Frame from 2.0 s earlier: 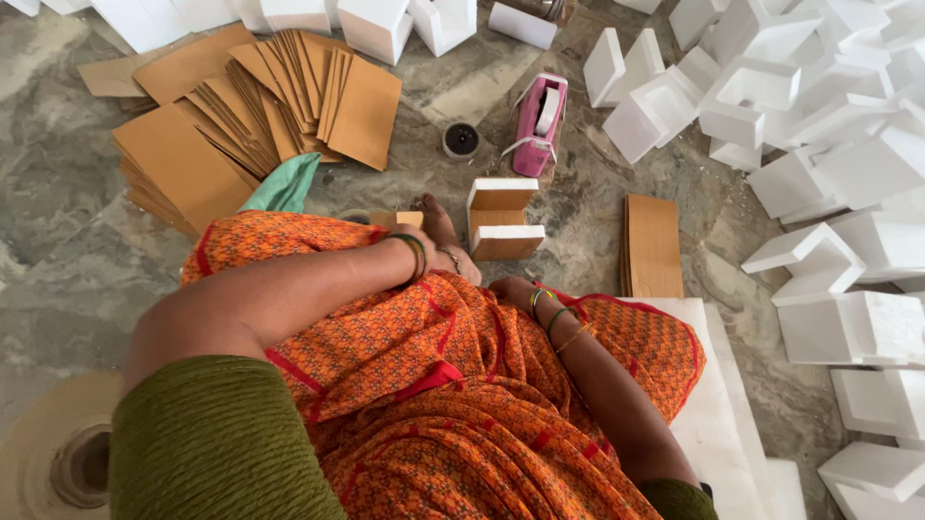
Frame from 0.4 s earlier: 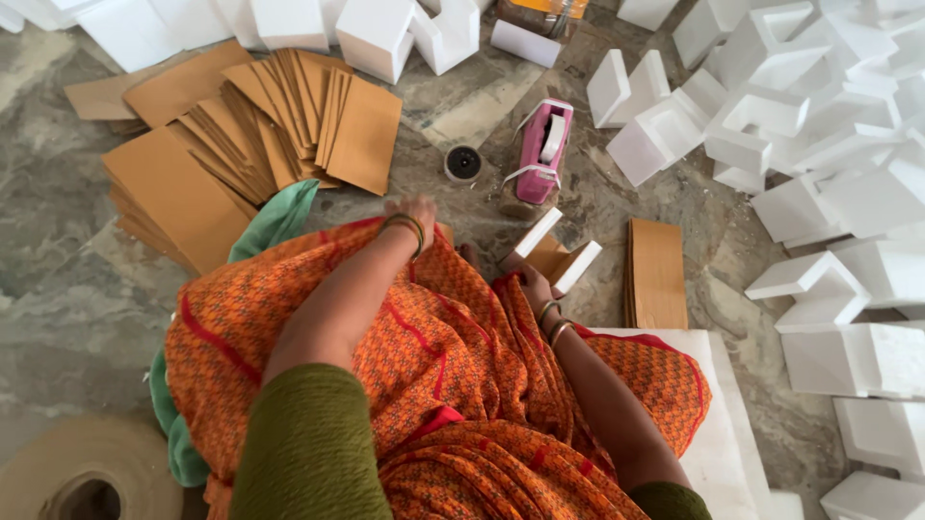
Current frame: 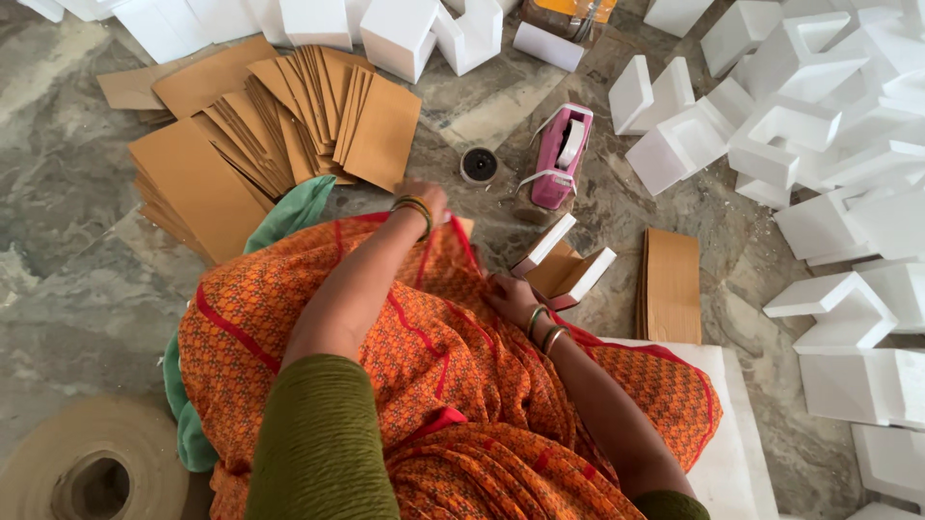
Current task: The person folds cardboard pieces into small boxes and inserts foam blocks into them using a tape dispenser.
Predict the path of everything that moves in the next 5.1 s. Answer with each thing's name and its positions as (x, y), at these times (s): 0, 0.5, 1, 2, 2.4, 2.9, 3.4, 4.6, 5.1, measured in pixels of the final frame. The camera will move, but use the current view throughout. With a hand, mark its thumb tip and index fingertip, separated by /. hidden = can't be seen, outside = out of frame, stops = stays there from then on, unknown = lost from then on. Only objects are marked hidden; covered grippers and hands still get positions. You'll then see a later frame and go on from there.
cardboard-covered U-shaped foam block: (564, 263) (564, 263) (564, 263) (566, 271) (544, 281) (548, 282) (608, 254) (545, 257) (540, 260)
left hand: (450, 219)/(436, 207) (511, 215)/(503, 212) (467, 221)/(463, 219) (546, 280)/(531, 230) (532, 258)/(540, 244) (527, 257)/(536, 233) (513, 283)/(513, 279) (546, 180)/(539, 182) (558, 208)/(556, 209)
right hand: (488, 296)/(491, 280) (513, 290)/(501, 245) (505, 307)/(483, 278) (618, 278)/(619, 237) (578, 269)/(583, 236) (581, 260)/(581, 248) (649, 251)/(654, 244) (565, 240)/(570, 220) (557, 245)/(563, 223)

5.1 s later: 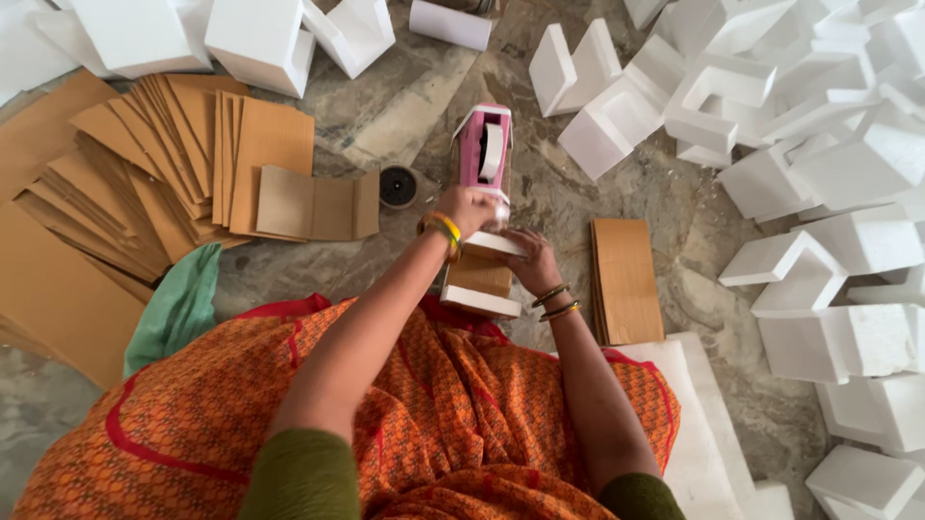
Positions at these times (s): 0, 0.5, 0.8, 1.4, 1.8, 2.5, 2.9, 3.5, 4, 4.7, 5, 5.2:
cardboard-covered U-shaped foam block: (484, 273) (482, 280) (484, 285) (484, 281) (486, 279) (498, 224) (579, 217) (558, 221) (507, 271) (494, 274) (503, 274) (502, 274)
left hand: (491, 214)/(490, 214) (466, 272)/(445, 227) (469, 264)/(450, 219) (473, 224)/(466, 226) (469, 236)/(462, 237) (400, 169)/(442, 183) (519, 275)/(539, 229) (516, 243)/(506, 174) (488, 257)/(491, 222) (477, 265)/(484, 235) stops
right hand: (499, 257)/(500, 232) (497, 262)/(499, 238) (499, 266)/(495, 241) (498, 263)/(494, 236) (496, 262)/(493, 237) (539, 228)/(551, 208) (577, 226)/(545, 199) (578, 242)/(625, 230) (518, 297)/(558, 249) (509, 265)/(511, 238) (511, 208)/(513, 204) (508, 203)/(509, 200)

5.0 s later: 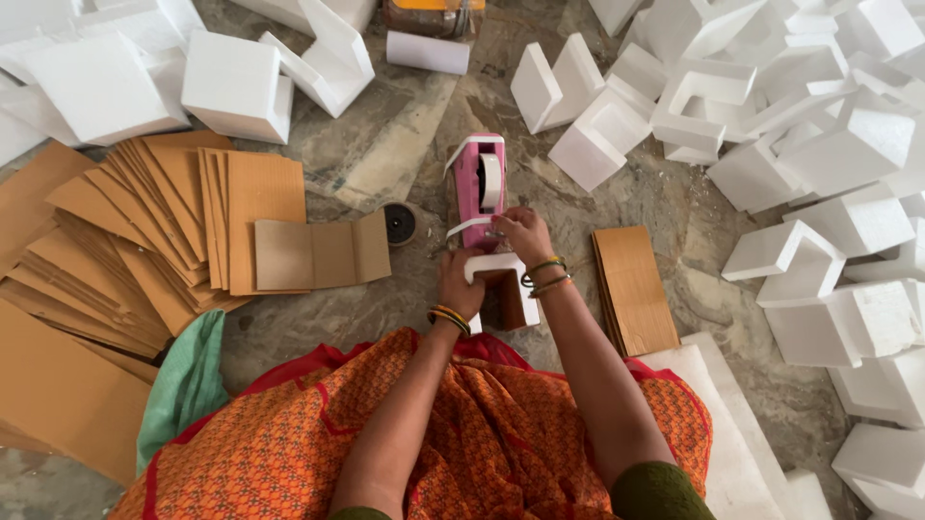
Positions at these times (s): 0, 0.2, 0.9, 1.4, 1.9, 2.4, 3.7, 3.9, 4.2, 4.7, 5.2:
cardboard-covered U-shaped foam block: (500, 289) (499, 289) (498, 284) (501, 286) (498, 291) (505, 298) (548, 319) (540, 309) (520, 290) (528, 282) (690, 310)
left hand: (474, 280)/(477, 254) (475, 280)/(477, 253) (473, 279)/(476, 254) (480, 278)/(480, 255) (491, 278)/(486, 258) (493, 288)/(488, 264) (548, 332)/(551, 303) (523, 303)/(524, 255) (474, 289)/(502, 257) (493, 285)/(508, 255) (536, 283)/(542, 257)
right hand: (501, 222)/(502, 217) (497, 217)/(498, 214) (493, 280)/(484, 284) (490, 277)/(475, 280) (473, 293)/(469, 295) (508, 264)/(510, 261) (602, 262)/(568, 262) (592, 294)/(570, 284) (586, 321)/(572, 293) (564, 344)/(553, 324) (731, 364)/(717, 348)

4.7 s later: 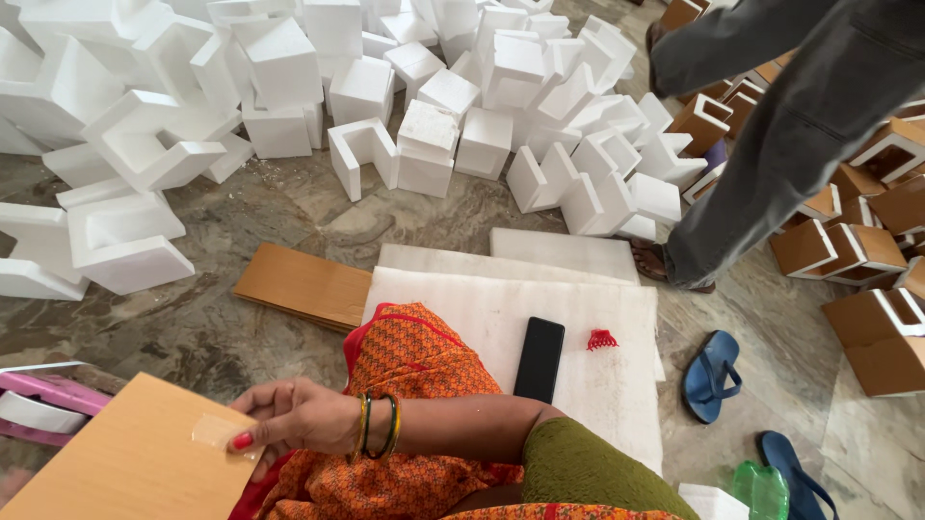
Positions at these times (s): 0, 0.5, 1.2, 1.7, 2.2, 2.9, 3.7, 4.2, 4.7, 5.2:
cardboard-covered U-shaped foam block: (137, 459) (300, 270) hidden hidden hidden hidden hidden hidden hidden hidden
white U-shaped foam block: (429, 130) (429, 130) (429, 130) (429, 130) (429, 130) (429, 130) (429, 130) (429, 130) (331, 135) (312, 165)
white U-shaped foam block: (423, 173) (423, 173) (423, 173) (423, 173) (423, 173) (423, 173) (423, 173) (387, 146) (332, 182) (160, 206)
left hand: (196, 429)/(172, 395) (236, 364)/(217, 339) (292, 341)/(271, 328) (300, 414)/(276, 414) (347, 465)/(315, 503) outside outside unknown
right hand: (247, 431)/(227, 427) (363, 265)/(354, 258) (700, 175)/(686, 171) (442, 188)/(434, 176) (279, 304)/(282, 316) (282, 247)/(284, 216) (292, 286)/(299, 223) (408, 143)/(445, 121) (393, 170)/(387, 164) (344, 205)/(307, 135)

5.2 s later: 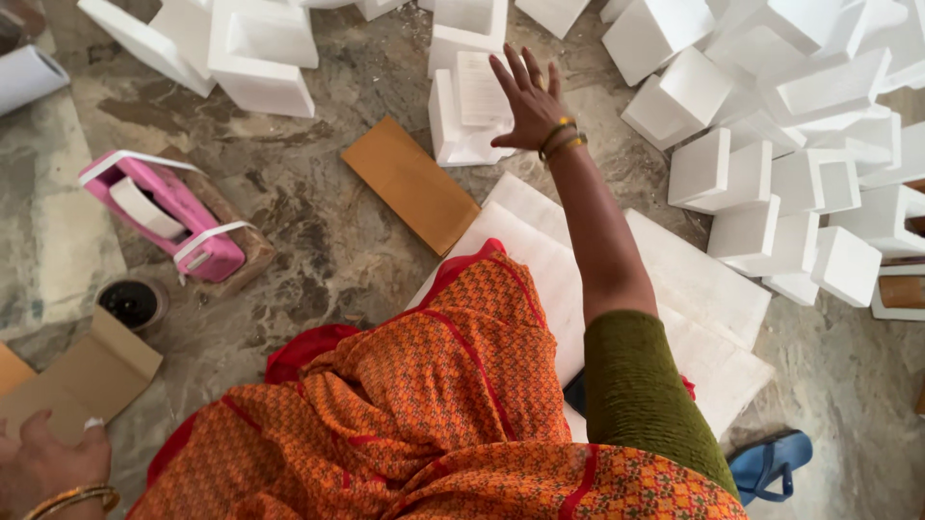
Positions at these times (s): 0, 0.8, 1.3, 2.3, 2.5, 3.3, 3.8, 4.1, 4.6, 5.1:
folded cardboard strip: (79, 378) (79, 378) (79, 378) (79, 378) (79, 378) (43, 374) (37, 329) stops
white U-shaped foam block: (484, 90) (552, 78) (326, 224) (430, 49) (447, 71) (425, 99) (420, 109) (406, 111) (392, 131) (382, 135)
left hand: (95, 429)/(51, 427) outside (65, 368)/(8, 375) (77, 381)/(29, 397) (99, 373)/(46, 404) (111, 341)/(123, 348) outside outside outside outside
right hand: (491, 147)/(499, 55) (591, 26)/outside (362, 200)/(357, 189) (456, 85)/(445, 82) (476, 102)/(459, 96) (450, 109)/(441, 113) (450, 103)/(438, 108) (437, 97)/(431, 103) (434, 118)/(419, 117) (429, 120)/(416, 117)

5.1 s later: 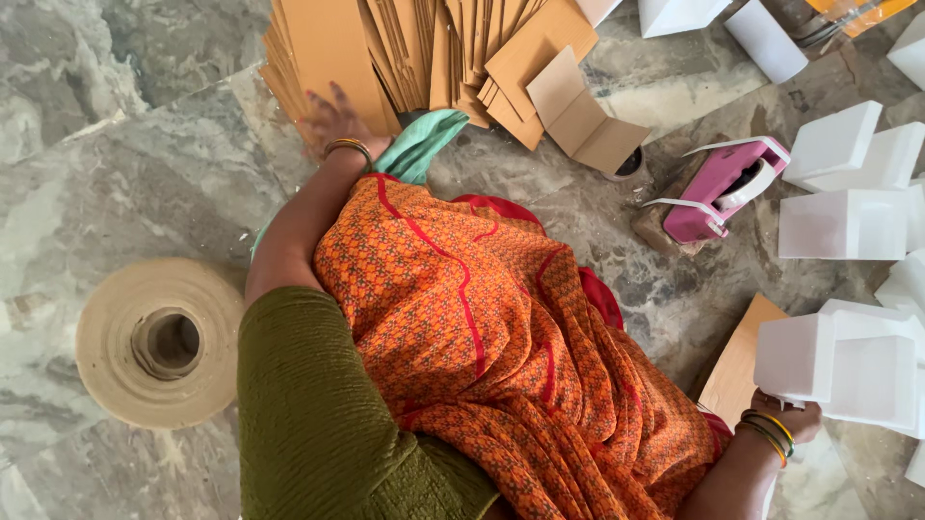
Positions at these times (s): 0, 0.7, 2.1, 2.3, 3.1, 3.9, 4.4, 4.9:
white U-shaped foam block: (835, 367) (838, 362) (789, 387) (815, 384) stops
bunch of long brown cardboard sheets: (330, 61) (335, 79) (271, 48) (543, 38) (618, 257) (611, 247) (619, 251) (653, 253)
left hand: (395, 141)/(329, 77) (335, 96)/(294, 101) outside (515, 55)/(514, 18) (595, 251)/(608, 250) (535, 153)/(531, 169) (547, 176)/(538, 182) (558, 210)/(569, 203)
right hand: (823, 389)/(816, 373) (827, 386)/(816, 365) (819, 411)/(847, 443) (846, 408)/(904, 445) (717, 313)/(711, 296) (665, 304)/(682, 282) (657, 297)/(689, 288) (673, 302)/(698, 298)

